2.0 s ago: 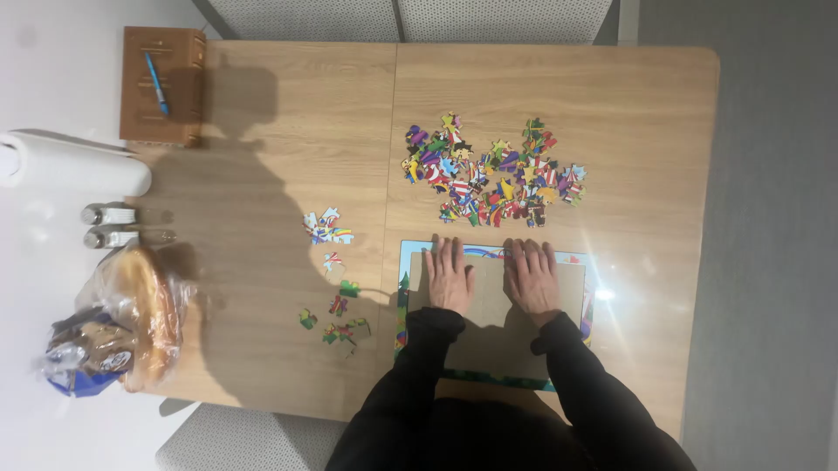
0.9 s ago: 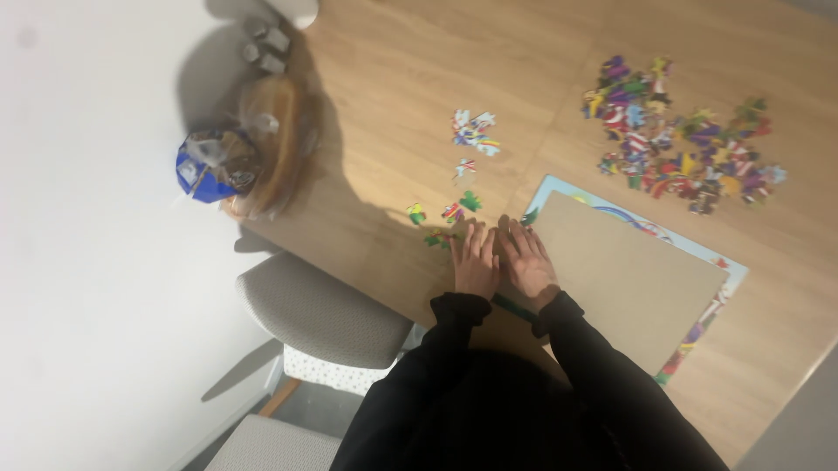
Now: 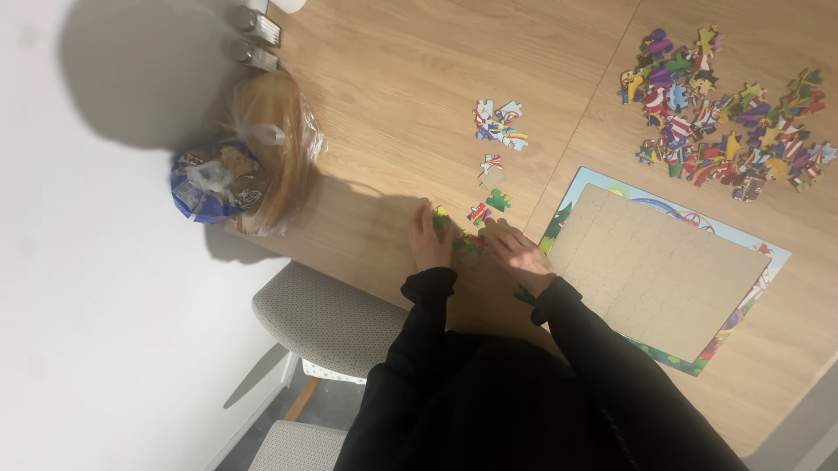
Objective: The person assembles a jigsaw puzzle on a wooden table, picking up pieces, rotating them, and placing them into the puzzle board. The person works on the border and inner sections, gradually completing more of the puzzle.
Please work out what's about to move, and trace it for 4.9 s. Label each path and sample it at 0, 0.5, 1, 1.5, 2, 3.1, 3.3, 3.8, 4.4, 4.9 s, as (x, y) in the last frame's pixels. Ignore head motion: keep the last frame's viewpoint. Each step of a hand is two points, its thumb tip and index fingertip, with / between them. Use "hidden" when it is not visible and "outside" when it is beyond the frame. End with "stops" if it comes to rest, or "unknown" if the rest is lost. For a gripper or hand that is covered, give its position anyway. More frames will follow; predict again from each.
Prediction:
green corner puzzle piece with orange flower: (477, 243) (532, 216) (561, 221) (593, 245) (603, 261) (532, 290) (530, 291) (529, 291) (525, 284) (525, 284)
left hand: (456, 230)/(431, 205) (516, 216)/(513, 208) (557, 224)/(555, 213) (598, 255)/(594, 242) (607, 263)/(608, 255) (535, 311)/(537, 295) (531, 314)/(538, 305) (525, 310)/(531, 304) (527, 312)/(535, 307) (509, 299)/(522, 291)
right hand: (492, 255)/(491, 240) (545, 212)/(544, 204) (577, 222)/(581, 218) (614, 249)/(622, 242) (625, 265)/(631, 261) (551, 302)/(552, 298) (547, 304)/(548, 300) (537, 329)/(539, 314) (528, 327)/(533, 310) (531, 304)/(527, 290)

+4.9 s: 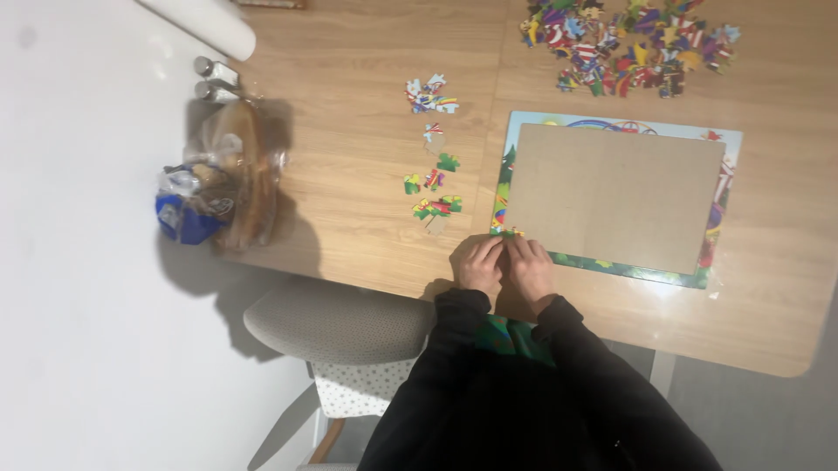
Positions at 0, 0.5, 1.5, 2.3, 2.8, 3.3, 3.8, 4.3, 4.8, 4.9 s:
red and white striped corner puzzle piece: (435, 143) (435, 143) (513, 169) (573, 185) (681, 188) (716, 172) (704, 169) stops
left hand: (494, 255)/(504, 242) (425, 181)/(421, 172) (504, 164)/(503, 158) (575, 180)/(562, 154) (626, 200)/(637, 183) (703, 204)/(728, 178) (706, 201)/(731, 170) (708, 201)/(735, 168) (684, 202)/(711, 177) (658, 200)/(676, 177)
right hand: (515, 253)/(507, 239) (451, 185)/(448, 176) (519, 159)/(520, 153) (589, 170)/(596, 165) (708, 177)/(711, 187) (755, 164)/(761, 156) (761, 170)/(760, 156) (758, 171)/(760, 154) (740, 160)/(738, 148) (713, 165)/(717, 147)

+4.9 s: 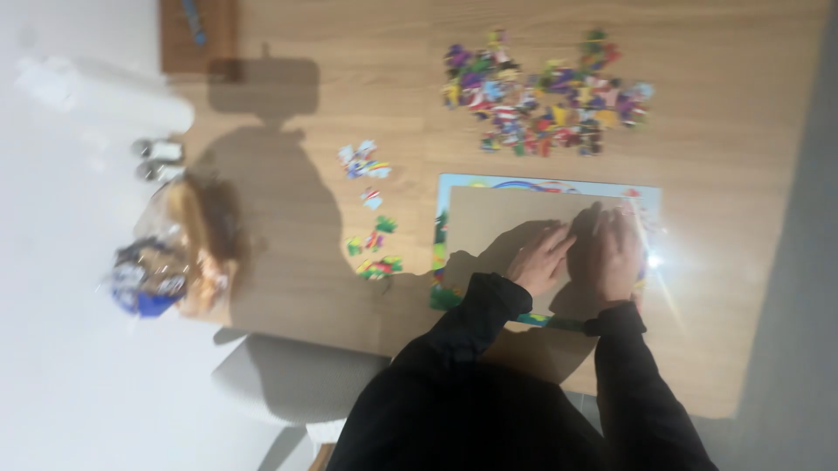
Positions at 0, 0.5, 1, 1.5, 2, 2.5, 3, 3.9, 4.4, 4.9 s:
red and green corner puzzle piece: hidden hidden hidden (354, 292) (364, 284) (375, 256) (462, 226) (598, 300) (627, 320) (621, 319)
left hand: (561, 258)/(575, 236) (394, 270)/(394, 262) (356, 276)/(344, 265) (370, 289)/(354, 277) (394, 292)/(375, 283) (398, 270)/(392, 269) (452, 237)/(446, 214) (591, 301)/(598, 294) (627, 325)/(631, 315) (628, 331)/(631, 319)
right hand: (597, 232)/(598, 216) (411, 267)/(395, 258) (403, 261)/(396, 252) (380, 283)/(377, 268) (373, 277)/(371, 261) (376, 258)/(378, 250) (470, 231)/(477, 228) (609, 305)/(612, 295) (641, 329)/(643, 324) (642, 346)/(643, 331)

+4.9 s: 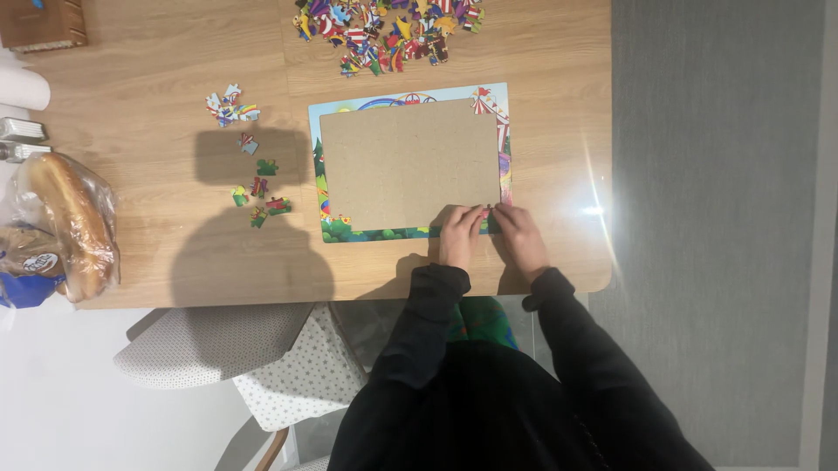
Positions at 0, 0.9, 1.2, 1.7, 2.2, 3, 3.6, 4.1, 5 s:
light blue corner puzzle piece: hidden hidden hidden hidden (222, 130) (266, 156) (279, 154) (276, 152) (274, 143)
left hand: (482, 216)/(482, 204) (483, 248)/(486, 224) (416, 229)/(419, 210) (221, 162)/(217, 154) (216, 141)/(210, 131) (253, 148)/(238, 145) (254, 152)/(261, 152) (247, 143)/(249, 145) (239, 137)/(240, 130)
right hand: (498, 228)/(493, 212) (493, 235)/(488, 218) (421, 225)/(416, 205) (272, 191)/(250, 179) (267, 177)/(256, 171) (257, 164)/(250, 159) (239, 144)/(242, 145) (242, 146)/(243, 144) (242, 128)/(239, 115)

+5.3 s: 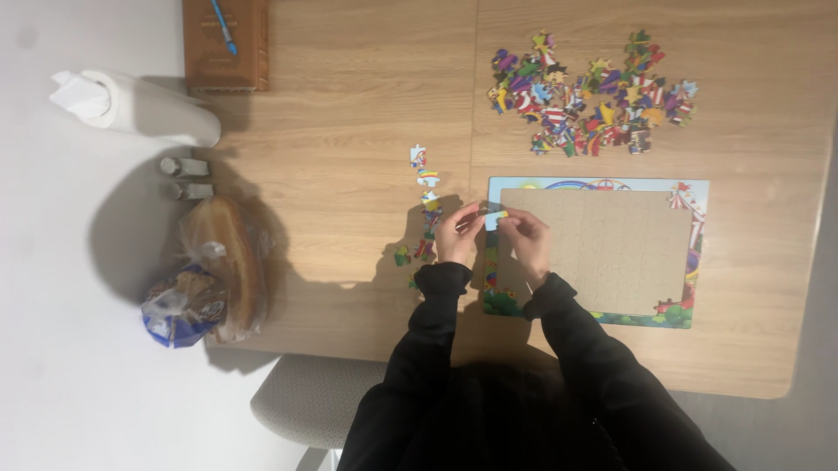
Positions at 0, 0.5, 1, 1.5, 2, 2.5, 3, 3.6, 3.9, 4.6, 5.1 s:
light blue corner puzzle piece: (495, 218) (508, 202) stops
rainbow puzzle piece: (428, 178) (428, 178) (428, 178) (428, 178) (428, 178) (428, 178) (429, 178) (542, 219) (562, 197) (547, 197) (553, 198)
left hand: (486, 219)/(478, 204) (505, 221)/(503, 206) (500, 227)/(505, 205) (500, 234)/(508, 203) (501, 238)/(504, 208) (444, 223)/(441, 213) (436, 180)/(417, 174) (539, 222)/(534, 212) (544, 224)/(543, 207) (539, 231)/(548, 201) (543, 244)/(546, 207)
right hand: (498, 221)/(502, 209) (522, 204)/(528, 202) (519, 199)/(522, 197) (516, 220)/(510, 205) (508, 211)/(503, 198) (492, 232)/(480, 223) (485, 251)/(477, 245) (543, 222)/(544, 219) (567, 200)/(577, 198) (559, 195)/(570, 195) (558, 199)/(565, 201)

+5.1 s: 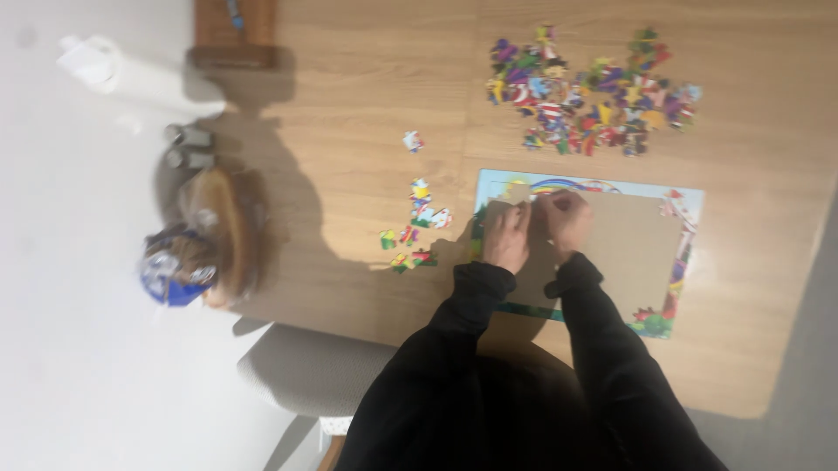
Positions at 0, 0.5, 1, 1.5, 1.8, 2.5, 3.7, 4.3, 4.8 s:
yellow sun puzzle piece: (420, 188) (404, 191) (450, 197) (514, 199) (514, 198) (513, 201) (500, 201) stops
yellow and green puzzle piece: (388, 239) (388, 239) (388, 239) (388, 239) (388, 239) (388, 239) (388, 239) (381, 252) (461, 254)
left hand: (522, 240)/(527, 203) (415, 199)/(390, 194) (445, 204)/(441, 199) (502, 212)/(503, 198) (499, 221)/(506, 200) (505, 233)/(511, 206) (370, 271)/(366, 260) (356, 268)/(350, 264) (428, 260)/(433, 254)
right hand: (541, 196)/(548, 199) (460, 222)/(468, 230) (467, 224)/(475, 220) (525, 203)/(530, 201) (522, 202)/(531, 202) (518, 228)/(523, 206) (381, 266)/(374, 252) (364, 269)/(358, 252) (446, 261)/(444, 253)

